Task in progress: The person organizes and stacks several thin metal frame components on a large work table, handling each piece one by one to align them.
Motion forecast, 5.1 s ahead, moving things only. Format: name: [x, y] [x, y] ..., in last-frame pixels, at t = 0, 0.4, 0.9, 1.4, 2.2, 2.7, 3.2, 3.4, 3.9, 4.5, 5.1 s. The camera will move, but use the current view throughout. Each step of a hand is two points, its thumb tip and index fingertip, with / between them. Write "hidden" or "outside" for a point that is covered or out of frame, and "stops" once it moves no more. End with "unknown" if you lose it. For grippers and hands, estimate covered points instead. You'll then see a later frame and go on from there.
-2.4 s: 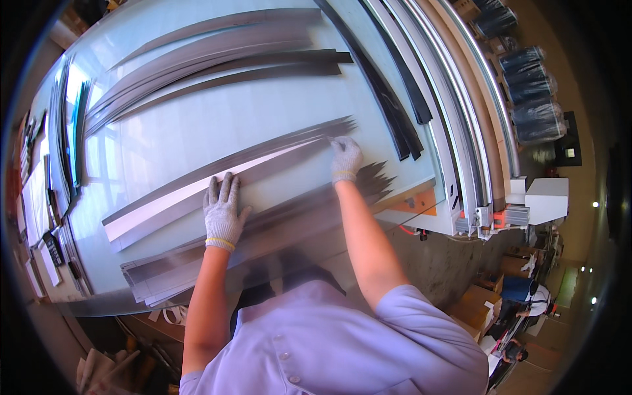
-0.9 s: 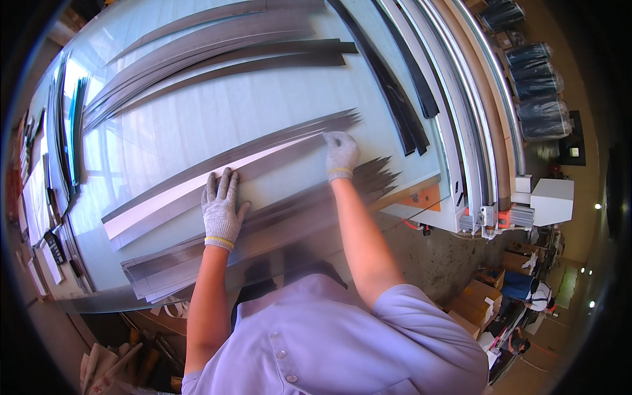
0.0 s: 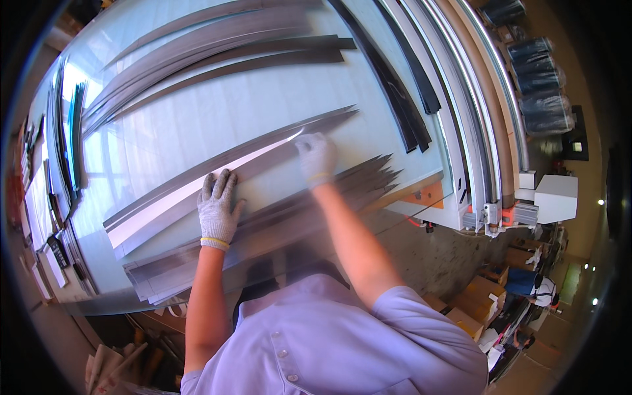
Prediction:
white tapered backing strip: [197, 185] [194, 186] [194, 187] [108, 319] [141, 319] hidden hidden hidden hidden hidden hidden
white tapered backing strip: hidden hidden hidden hidden hidden [211, 161] [211, 161] [215, 168] [219, 168] [214, 171] [200, 182]
gray tapered metal strip: [242, 172] [248, 167] [260, 162] [204, 188] [176, 196] [202, 253] hidden hidden hidden hidden hidden
left hand: [240, 202]/[233, 175] [246, 171]/[241, 156] [254, 148]/[257, 149] [110, 358]/[115, 357] [133, 326]/[132, 325] [121, 310]/[114, 313] [219, 209]/[202, 183] [226, 210]/[214, 182] [224, 212]/[213, 182] [226, 210]/[214, 182] [275, 152]/[274, 142]
right hand: [299, 142]/[300, 141] [283, 148]/[284, 144] [289, 153]/[287, 148] [298, 143]/[301, 139] [212, 195]/[205, 185] [236, 255]/[225, 247] [334, 148]/[337, 146] [337, 132]/[340, 132] [331, 128]/[335, 127] [300, 137]/[301, 136] [285, 150]/[282, 146]

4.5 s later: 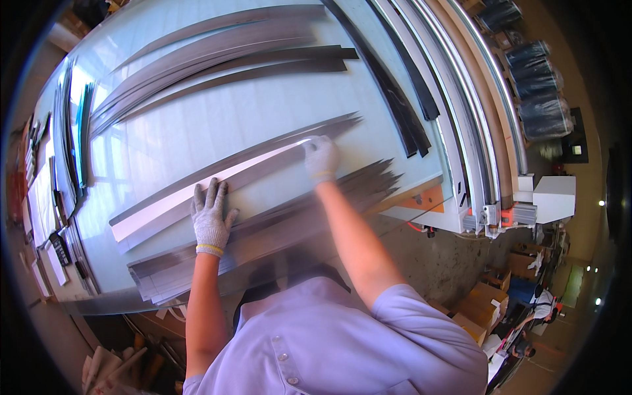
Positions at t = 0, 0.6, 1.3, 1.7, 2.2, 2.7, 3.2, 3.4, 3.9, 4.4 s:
white tapered backing strip: [219, 177] [206, 187] [132, 276] [182, 329] [153, 301] hidden hidden hidden hidden hidden
gray tapered metal strip: [242, 178] [241, 181] [230, 177] [229, 165] [226, 159] [246, 221] hidden hidden hidden hidden
left hand: [233, 212]/[223, 184] [282, 156]/[281, 147] [120, 318]/[120, 315] [154, 347]/[154, 344] [142, 322]/[138, 326] [121, 303]/[113, 306] [224, 212]/[210, 188] [238, 206]/[228, 182] [236, 207]/[228, 182] unknown
right hand: [306, 143]/[306, 141] [291, 155]/[289, 150] [300, 148]/[301, 145] [277, 143]/[276, 137] [209, 199]/[199, 183] [234, 254]/[224, 246] [337, 144]/[342, 137] [340, 135]/[344, 131] [337, 133]/[339, 131] [304, 143]/[305, 142]

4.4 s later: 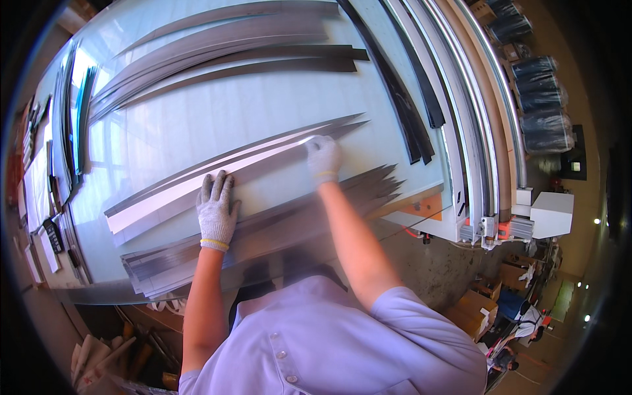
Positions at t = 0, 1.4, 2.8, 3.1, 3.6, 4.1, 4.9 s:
white tapered backing strip: [229, 169] [206, 176] [150, 265] [141, 264] [128, 310] [101, 326] [195, 290]
gray tapered metal strip: [243, 174] [243, 174] [220, 172] [216, 171] [220, 174] [187, 181] [207, 220]
right hand: [308, 142]/[309, 141] [292, 150]/[297, 146] [269, 144]/[272, 141] [209, 189]/[197, 182] [216, 201]/[203, 173] [215, 211]/[200, 207] [246, 244]/[233, 226]

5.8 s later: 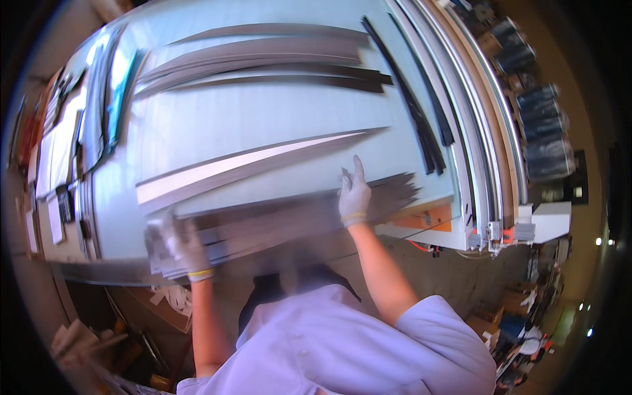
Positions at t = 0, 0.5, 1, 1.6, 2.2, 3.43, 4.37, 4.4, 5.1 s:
white tapered backing strip: [242, 160] [258, 162] [254, 162] [245, 166] [222, 175] [141, 297] [116, 292] [122, 289] hidden
gray tapered metal strip: [255, 166] [255, 166] [255, 166] [255, 166] [274, 167] [254, 151] [270, 211] [268, 213] hidden
left hand: [191, 222]/[175, 208] [298, 182]/[293, 152] [298, 182]/[294, 152] [296, 182]/[294, 152] [305, 153]/[303, 143] [130, 314]/[132, 309] [115, 297]/[114, 295] [125, 293]/[124, 293] [212, 206]/[196, 185]
right hand: [349, 180]/[354, 160] [371, 140]/[372, 139] [370, 138]/[372, 137] [343, 141]/[346, 139] [309, 153]/[309, 148] [258, 167]/[255, 144] [283, 235]/[276, 229] [285, 235]/[276, 229] [370, 154]/[370, 152]

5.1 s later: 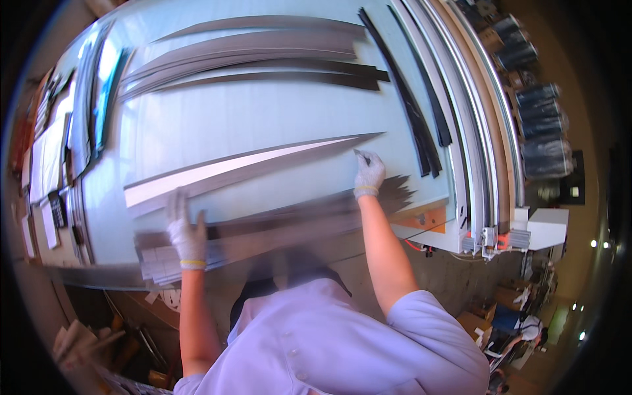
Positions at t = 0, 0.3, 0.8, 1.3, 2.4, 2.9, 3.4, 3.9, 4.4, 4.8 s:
white tapered backing strip: [237, 163] [248, 162] [251, 162] [245, 163] [226, 168] [84, 291] [154, 325] [179, 304] hidden hidden
gray tapered metal strip: [252, 170] [252, 170] [252, 170] [252, 170] [266, 170] [242, 165] [238, 152] [241, 174] [250, 215] hidden
stack of gray tapered metal strips: [276, 227] [276, 227] [276, 227] [276, 227] [276, 227] [276, 227] [276, 227] [276, 227] [256, 225] [256, 226]
left hand: [197, 214]/[180, 194] [254, 191]/[245, 163] [254, 192]/[245, 164] unknown
right hand: [359, 155]/[360, 153] [361, 144]/[363, 143] [356, 142]/[358, 142] [322, 143]/[324, 142] [324, 152]/[325, 148] [330, 143]/[335, 143] [256, 162]/[252, 141] [266, 200]/[258, 195] [281, 246]/[272, 200] [281, 246]/[269, 205]

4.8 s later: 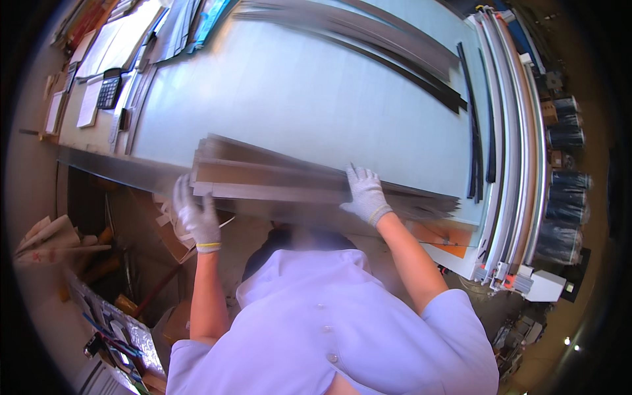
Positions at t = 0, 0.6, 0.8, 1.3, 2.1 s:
stack of gray tapered metal strips: [311, 186] [333, 195] [330, 187] [344, 57] [285, 120]
left hand: [211, 194]/[191, 176] [300, 186]/[299, 171] [299, 182]/[297, 169] [262, 104]/[258, 98] [299, 127]/[295, 124]
right hand: [343, 206]/[350, 164] [342, 200]/[348, 171] [341, 197]/[357, 166] [377, 194]/[403, 182] [352, 162]/[379, 128]

